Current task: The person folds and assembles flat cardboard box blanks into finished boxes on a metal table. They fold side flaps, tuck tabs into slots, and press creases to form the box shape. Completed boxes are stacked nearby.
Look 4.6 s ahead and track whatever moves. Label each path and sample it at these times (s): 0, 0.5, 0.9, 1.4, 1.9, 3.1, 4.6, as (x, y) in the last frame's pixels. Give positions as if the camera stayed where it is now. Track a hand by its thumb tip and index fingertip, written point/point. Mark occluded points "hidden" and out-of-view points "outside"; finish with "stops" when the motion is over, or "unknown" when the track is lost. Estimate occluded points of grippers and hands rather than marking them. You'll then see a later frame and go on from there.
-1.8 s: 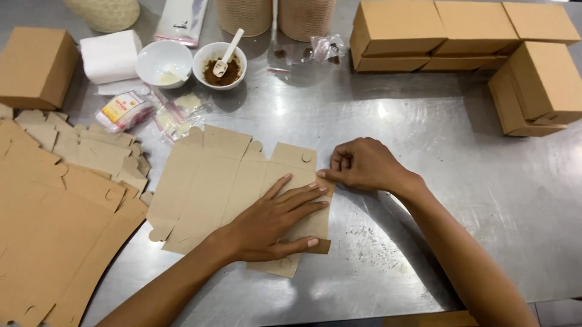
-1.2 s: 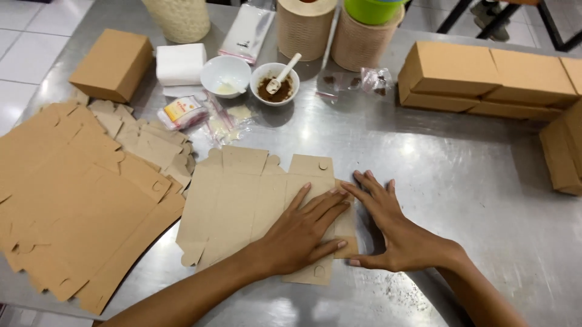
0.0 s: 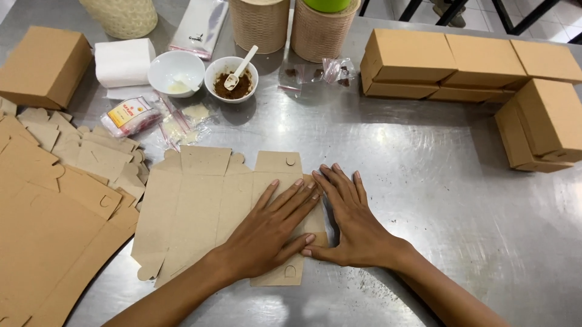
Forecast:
left hand: (314, 237)/(321, 193) (313, 240)/(321, 195) (314, 240)/(320, 195) (313, 239)/(320, 195) (312, 239)/(319, 197) (312, 239)/(319, 197) (305, 219)/(301, 173)
right hand: (301, 253)/(312, 174) (316, 255)/(316, 174) (319, 253)/(313, 176) (306, 254)/(309, 176) (307, 255)/(315, 172) (309, 254)/(315, 174) (321, 251)/(320, 242)

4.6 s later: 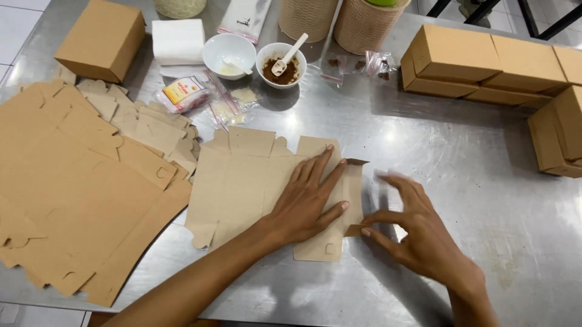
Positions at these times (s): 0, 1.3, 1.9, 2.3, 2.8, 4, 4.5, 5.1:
flat die-cut cardboard box blank: (276, 193) (256, 186) (261, 184) (257, 186) stops
left hand: (348, 203)/(346, 160) (339, 175)/(335, 136) (333, 165)/(331, 126) (335, 165)/(322, 135) (319, 162)/(317, 129) (309, 211)/(327, 176) (306, 217)/(325, 181) (307, 219)/(327, 180)
right hand: (364, 234)/(362, 225) (321, 249)/(316, 237) (314, 252)/(304, 236) (313, 252)/(302, 240) (313, 254)/(302, 241) (321, 219)/(327, 217) (309, 230)/(321, 215) (322, 234)/(322, 215)

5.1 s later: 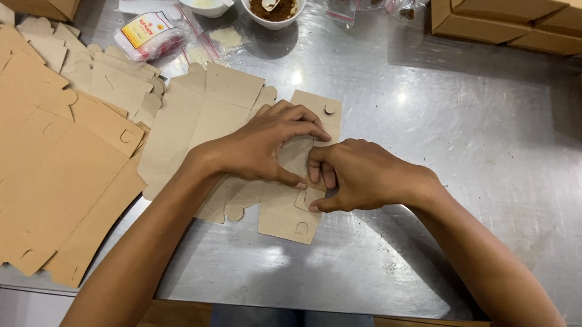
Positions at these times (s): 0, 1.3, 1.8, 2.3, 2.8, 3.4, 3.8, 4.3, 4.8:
left hand: (301, 191)/(327, 145) (304, 192)/(325, 146) (304, 193)/(324, 145) (303, 193)/(324, 146) (304, 193)/(325, 146) (303, 192)/(325, 145) (304, 192)/(326, 145) (305, 193)/(328, 141) (314, 205)/(332, 144)
right hand: (318, 209)/(320, 186) (307, 204)/(318, 187) (321, 212)/(319, 189) (313, 208)/(317, 188) (299, 202)/(320, 187) (322, 213)/(321, 190) (323, 214)/(321, 190) (309, 209)/(320, 186) (356, 137)/(357, 143)

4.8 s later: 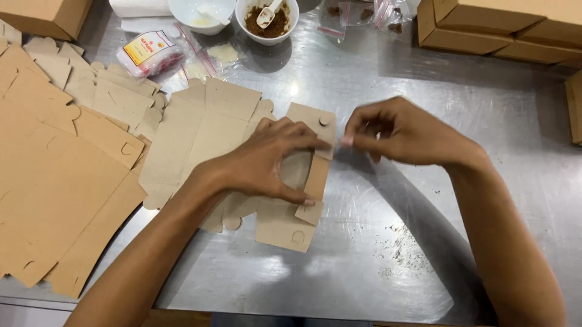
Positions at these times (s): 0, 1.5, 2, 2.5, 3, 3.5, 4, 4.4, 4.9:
flat die-cut cardboard box blank: (238, 163) (253, 171) stops
left hand: (310, 211)/(326, 152) (327, 190)/(328, 183) stops
right hand: (349, 145)/(350, 151) (337, 168)/(336, 154) (333, 166)/(338, 155) (343, 173)/(339, 158) (350, 176)/(339, 160) (341, 173)/(340, 158) (335, 168)/(340, 156) (337, 167)/(340, 156) (345, 176)/(340, 162)

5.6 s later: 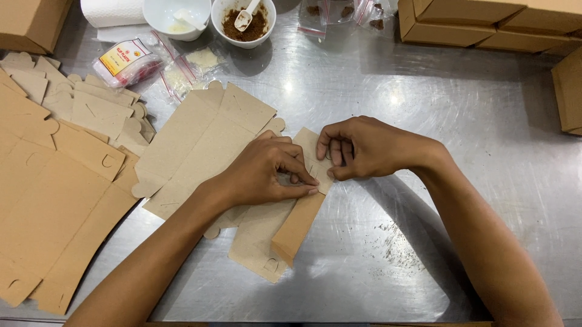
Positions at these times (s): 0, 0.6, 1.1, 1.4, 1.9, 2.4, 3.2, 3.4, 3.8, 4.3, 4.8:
flat die-cut cardboard box blank: (237, 179) (237, 179) (238, 181) (240, 184) (237, 173) (250, 176) (248, 178) (250, 180) (248, 180) (251, 181) (266, 187)
left hand: (312, 192)/(313, 185) (312, 192)/(313, 187) (314, 192)/(313, 185) (300, 220)/(291, 181) (293, 277)/(306, 238) (307, 279)/(328, 246) (316, 288)/(329, 232) (341, 315)/(327, 222) (343, 315)/(324, 218) (341, 304)/(319, 211) (343, 306)/(321, 209)
right hand: (335, 176)/(328, 163) (318, 169)/(327, 159) (328, 173)/(328, 162) (336, 162)/(328, 161) (363, 174)/(346, 167) (354, 174)/(346, 158) (340, 151)/(338, 151) (343, 155)/(344, 150) (335, 171)/(338, 161) (333, 183)/(321, 172) (334, 215)/(327, 205)

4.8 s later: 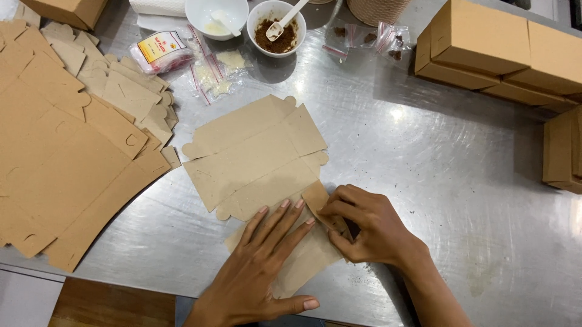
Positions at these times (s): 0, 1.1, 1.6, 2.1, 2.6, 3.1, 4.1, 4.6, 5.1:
left hand: (320, 305)/(315, 219) (313, 223)/(309, 217) (317, 214)/(313, 208) stops
right hand: (325, 225)/(321, 216) (324, 184)/(340, 193) (340, 207)/(337, 195) (340, 218)/(336, 195) (324, 192)/(334, 193) (325, 191)/(336, 192) (342, 221)/(334, 191) (329, 198)/(335, 188) (327, 191)/(334, 185)

